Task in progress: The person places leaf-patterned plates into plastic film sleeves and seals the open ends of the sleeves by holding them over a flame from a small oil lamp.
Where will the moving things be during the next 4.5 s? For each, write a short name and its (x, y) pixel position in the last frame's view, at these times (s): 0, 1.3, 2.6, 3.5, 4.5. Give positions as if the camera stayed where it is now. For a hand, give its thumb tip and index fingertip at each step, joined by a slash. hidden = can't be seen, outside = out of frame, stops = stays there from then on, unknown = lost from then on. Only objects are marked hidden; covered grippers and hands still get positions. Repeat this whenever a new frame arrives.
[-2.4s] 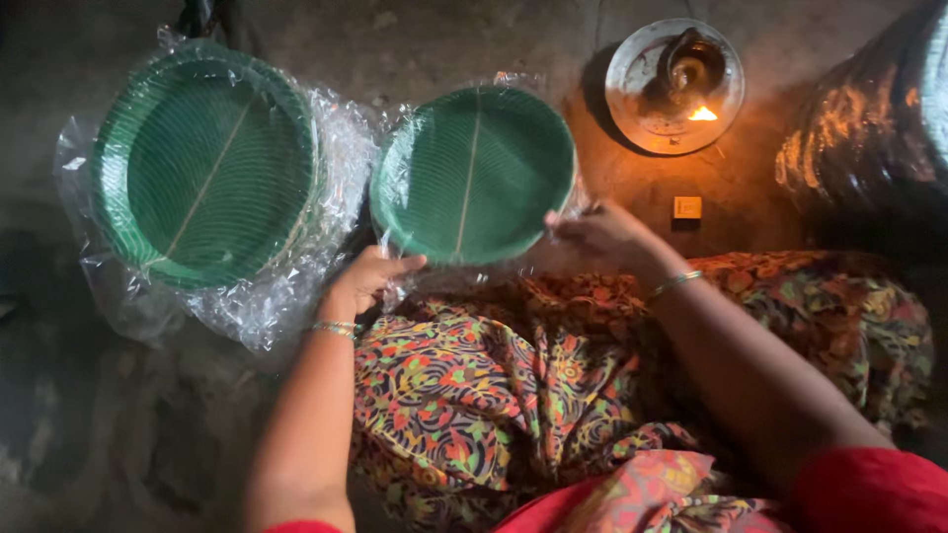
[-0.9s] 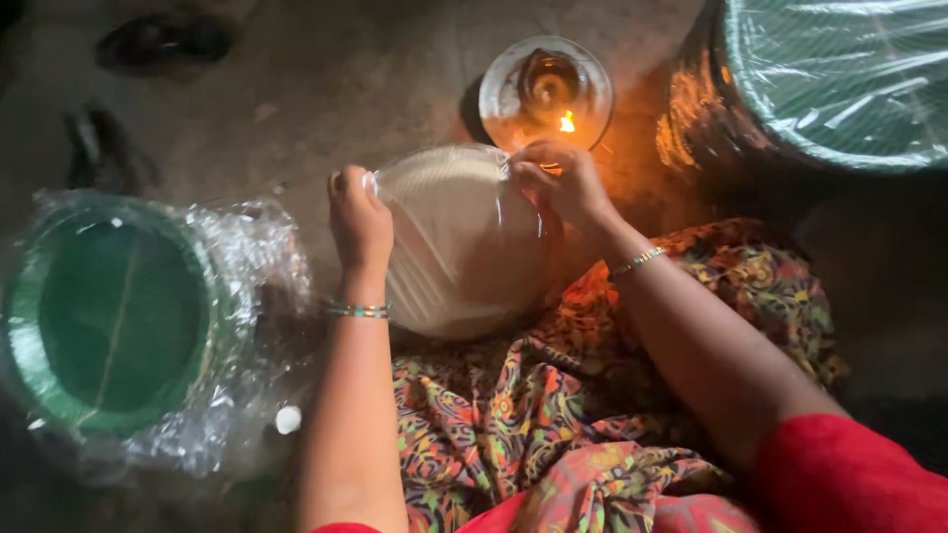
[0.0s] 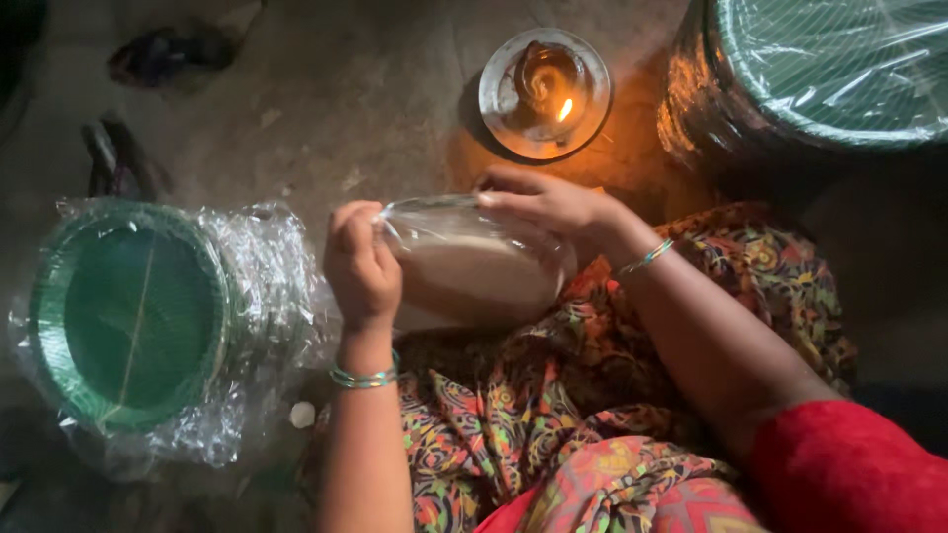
green leaf-patterned plates in plastic sleeve: (474, 262) (477, 231) (442, 249) (411, 275) (441, 255)
left hand: (372, 216)/(375, 210) (423, 253)/(375, 236) (446, 347)/(447, 331) (279, 243)/(282, 239) (327, 191)/(328, 193)
right hand: (481, 211)/(475, 204) (559, 138)/(560, 144) (521, 246)/(528, 226) (498, 182)/(490, 177) (505, 214)/(494, 190)

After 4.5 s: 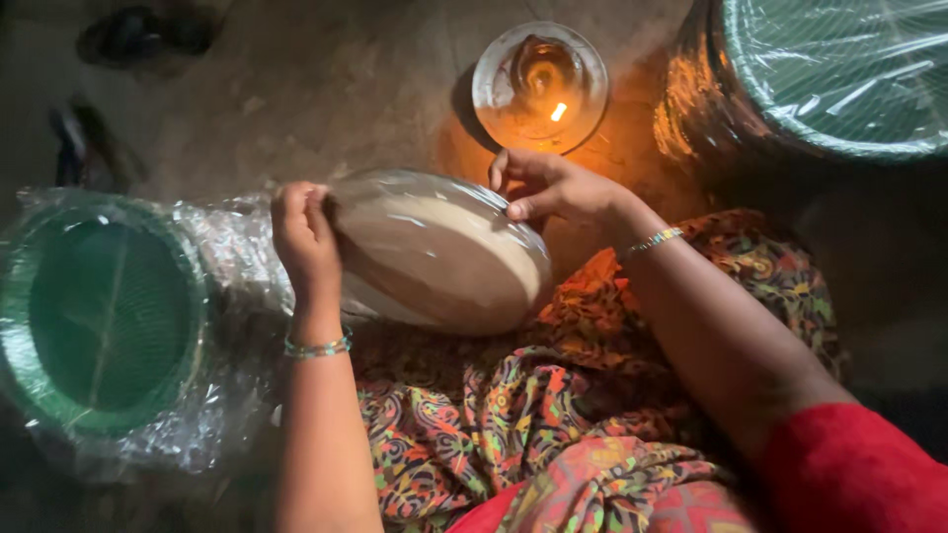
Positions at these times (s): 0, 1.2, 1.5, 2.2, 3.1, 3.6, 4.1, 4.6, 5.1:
green leaf-patterned plates in plastic sleeve: (437, 252) (449, 238) (476, 175) (783, 13) stops
green leaf-patterned plates in plastic sleeve: (101, 314) (101, 314) (101, 314) (101, 314) (60, 375) (292, 394) (370, 191) (418, 217) (393, 273)
left hand: (321, 186)/(322, 188) (379, 251)/(346, 231) (433, 226)/(347, 178) (539, 175)/(504, 112) (60, 408)/(34, 391) outside (294, 328)/(303, 313) (399, 294)/(375, 303) (323, 334)/(314, 338)
right hand: (502, 212)/(491, 188) (527, 165)/(526, 160) (628, 244)/(625, 184) (727, 140)/(738, 99) (381, 318)/(343, 297) (403, 187)/(404, 179) (508, 214)/(510, 203) (508, 261)/(506, 259) (532, 228)/(529, 220)

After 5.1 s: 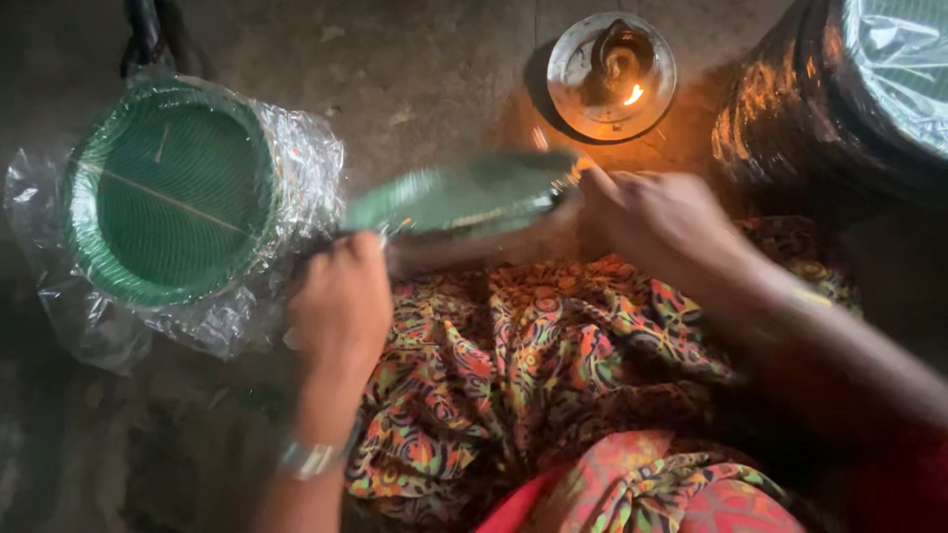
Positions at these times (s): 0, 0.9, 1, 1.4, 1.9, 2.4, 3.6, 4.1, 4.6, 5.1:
green leaf-patterned plates in plastic sleeve: (462, 207) (508, 199) (533, 202) (541, 195) (562, 211) (546, 208) (482, 188) (476, 157) (513, 235) (475, 160)
left hand: (373, 253)/(362, 255) (431, 118)/(428, 116) (469, 109)/(464, 107) (494, 85)/(490, 84) (464, 139)/(456, 138) (398, 161)/(390, 171) (425, 231)/(364, 179) (424, 254)/(395, 240) (345, 247)/(344, 244) (347, 128)/(345, 115)
right hand: (609, 199)/(603, 192) (576, 144)/(582, 143) (604, 145)/(604, 140) (622, 132)/(642, 132) (520, 170)/(521, 163) (542, 149)/(535, 129) (590, 179)/(584, 152) (585, 200)/(578, 199) (662, 188)/(650, 192) (593, 117)/(581, 113)

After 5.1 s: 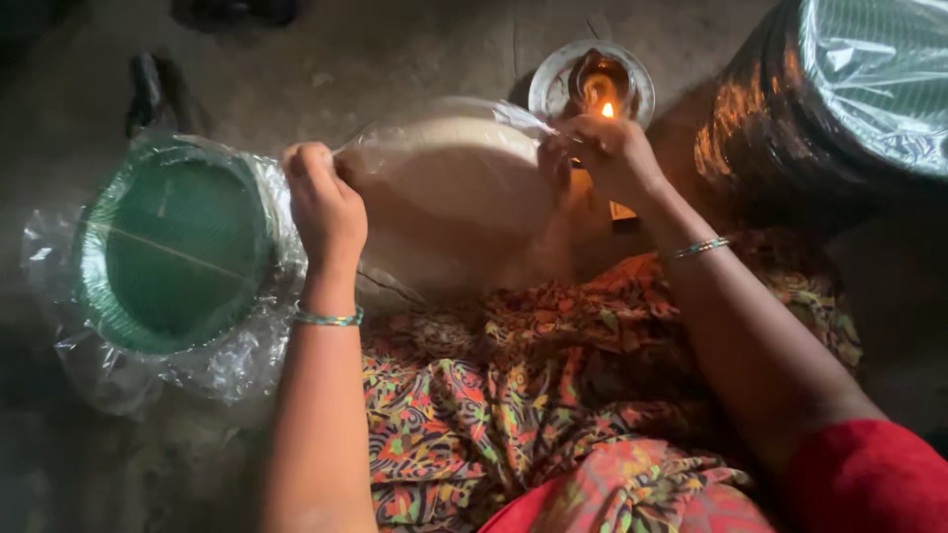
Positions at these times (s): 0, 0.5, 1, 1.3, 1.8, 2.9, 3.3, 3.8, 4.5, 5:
green leaf-patterned plates in plastic sleeve: (456, 200) (524, 221) (497, 222) (517, 246) (537, 219) outside (873, 85) stops
green leaf-patterned plates in plastic sleeve: (175, 249) (175, 249) (175, 249) (175, 249) (175, 249) (175, 249) (175, 249) (185, 291) (384, 311) (443, 195)
left hand: (335, 175)/(332, 163) (437, 163)/(431, 167) (389, 145)/(390, 148) (487, 166)/(482, 168) (448, 212)/(423, 213) (835, 123)/(866, 25) (517, 197)/(473, 139) (209, 359)/(175, 336) (95, 186)/(119, 173) (374, 311)/(378, 308)
right hand: (572, 147)/(559, 144) (604, 153)/(618, 147) (564, 198)/(555, 174) (512, 194)/(509, 181) (613, 152)/(619, 153) outside/(947, 143) (730, 193)/(742, 162) (423, 309)/(410, 302) (502, 115)/(495, 121) (586, 233)/(584, 229)

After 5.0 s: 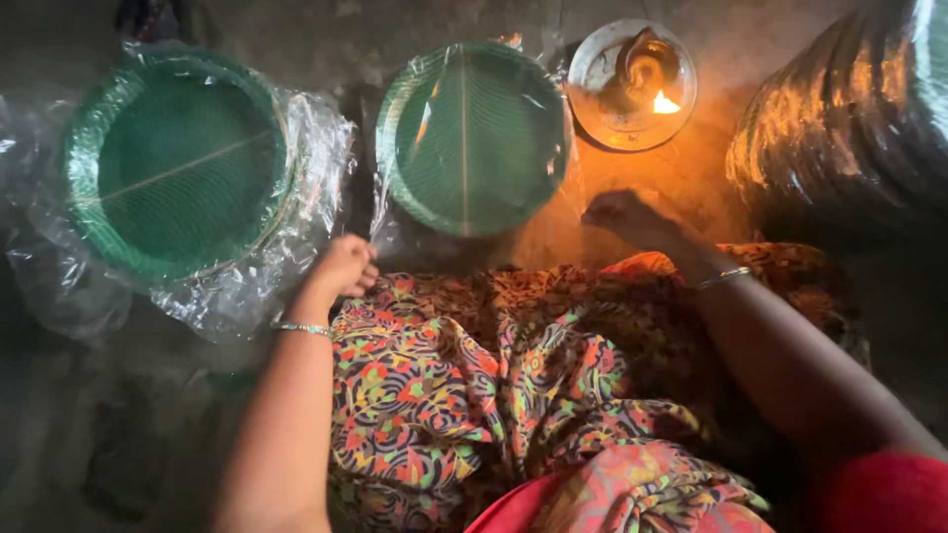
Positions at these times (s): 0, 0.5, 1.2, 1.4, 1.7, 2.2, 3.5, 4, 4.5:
green leaf-patterned plates in plastic sleeve: (471, 139) (486, 142) (511, 4) (511, 152) (544, 168) (572, 185) (546, 171) (538, 172) (511, 145)
left hand: (366, 256)/(370, 253) (420, 225)/(407, 235) (373, 61)/(381, 64) (394, 90)/(396, 84) (451, 94)/(452, 89) (519, 82)/(513, 85) (467, 178)/(431, 149) (430, 166)/(402, 149) (462, 250)/(443, 196)
right hand: (597, 213)/(595, 209) (546, 227)/(544, 227) (587, 105)/(577, 111) (590, 154)/(584, 160) (610, 143)/(620, 138) (648, 144)/(659, 145) (638, 140)/(633, 143) (619, 144)/(618, 144) (582, 156)/(566, 146)

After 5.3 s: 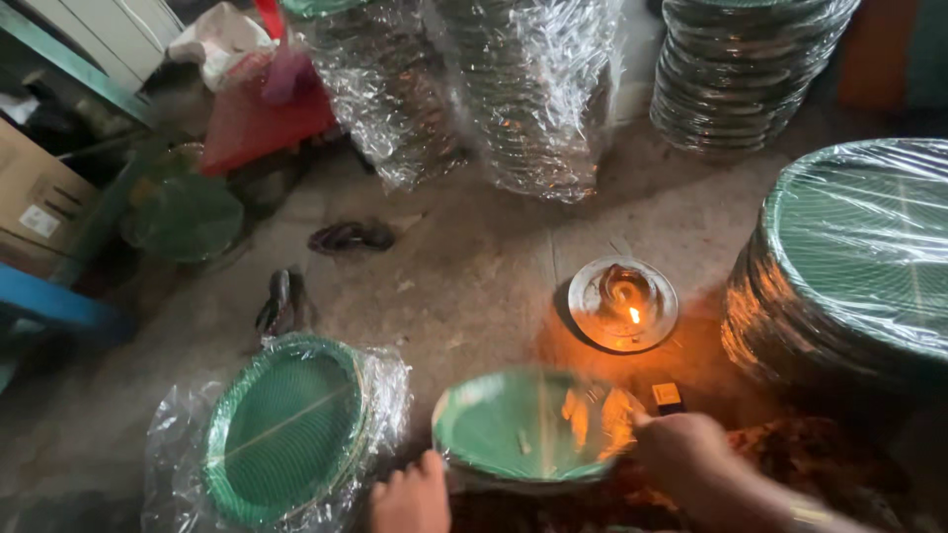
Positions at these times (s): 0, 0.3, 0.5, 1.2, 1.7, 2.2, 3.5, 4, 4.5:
green leaf-patterned plates in plastic sleeve: (533, 426) (556, 432) (488, 321) (555, 412) (513, 403) (532, 411) (877, 256) (887, 255) hidden
left hand: (436, 496)/(432, 497) (366, 364)/(362, 369) (396, 368)/(397, 366) (473, 359)/(466, 364) (429, 342)/(430, 342) (458, 339)/(460, 343) (712, 311)/(668, 239) (596, 372)/(570, 318) (269, 496)/(259, 465)
right hand: (638, 444)/(642, 457) (637, 312)/(615, 328) (585, 369)/(576, 374) (627, 347)/(635, 339) (576, 391)/(565, 363) (542, 364)/(545, 355) (823, 317)/(817, 317) (773, 327)/(780, 309) (535, 451)/(519, 444)

